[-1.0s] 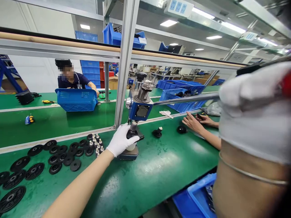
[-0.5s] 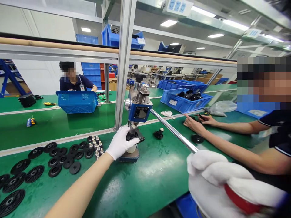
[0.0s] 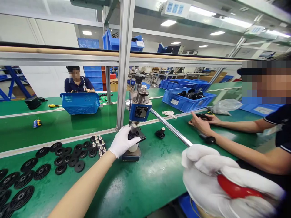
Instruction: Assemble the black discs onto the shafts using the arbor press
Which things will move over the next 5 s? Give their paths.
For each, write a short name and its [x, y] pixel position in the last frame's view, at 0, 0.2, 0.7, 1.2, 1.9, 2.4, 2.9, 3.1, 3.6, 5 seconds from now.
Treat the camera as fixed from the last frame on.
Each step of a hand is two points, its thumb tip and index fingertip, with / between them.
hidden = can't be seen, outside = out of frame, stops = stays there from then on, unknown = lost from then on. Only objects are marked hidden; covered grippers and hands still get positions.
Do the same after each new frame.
steel press lever with red knob: [183, 137] [183, 137] [180, 93] stops
black disc and shaft assembly: [135, 136] [134, 136] [130, 178] [130, 177] [124, 188] [126, 184] [127, 184] [127, 185] [158, 149] [150, 134]
left hand: [139, 138]/[137, 131] [140, 139]/[138, 132] [136, 188]/[135, 160] [139, 188]/[134, 163] [123, 188]/[131, 179] [121, 181]/[130, 177] [115, 177]/[128, 174] [117, 177]/[128, 174] [117, 178]/[123, 173] [108, 148]/[111, 146]
right hand: [250, 191]/[230, 172] [258, 193]/[241, 169] [134, 165]/[135, 166] [131, 173]/[125, 174] [126, 179]/[128, 196] [132, 174]/[128, 185] [128, 181]/[136, 202] [128, 185]/[134, 205] [158, 142]/[163, 147] [96, 160]/[99, 160]

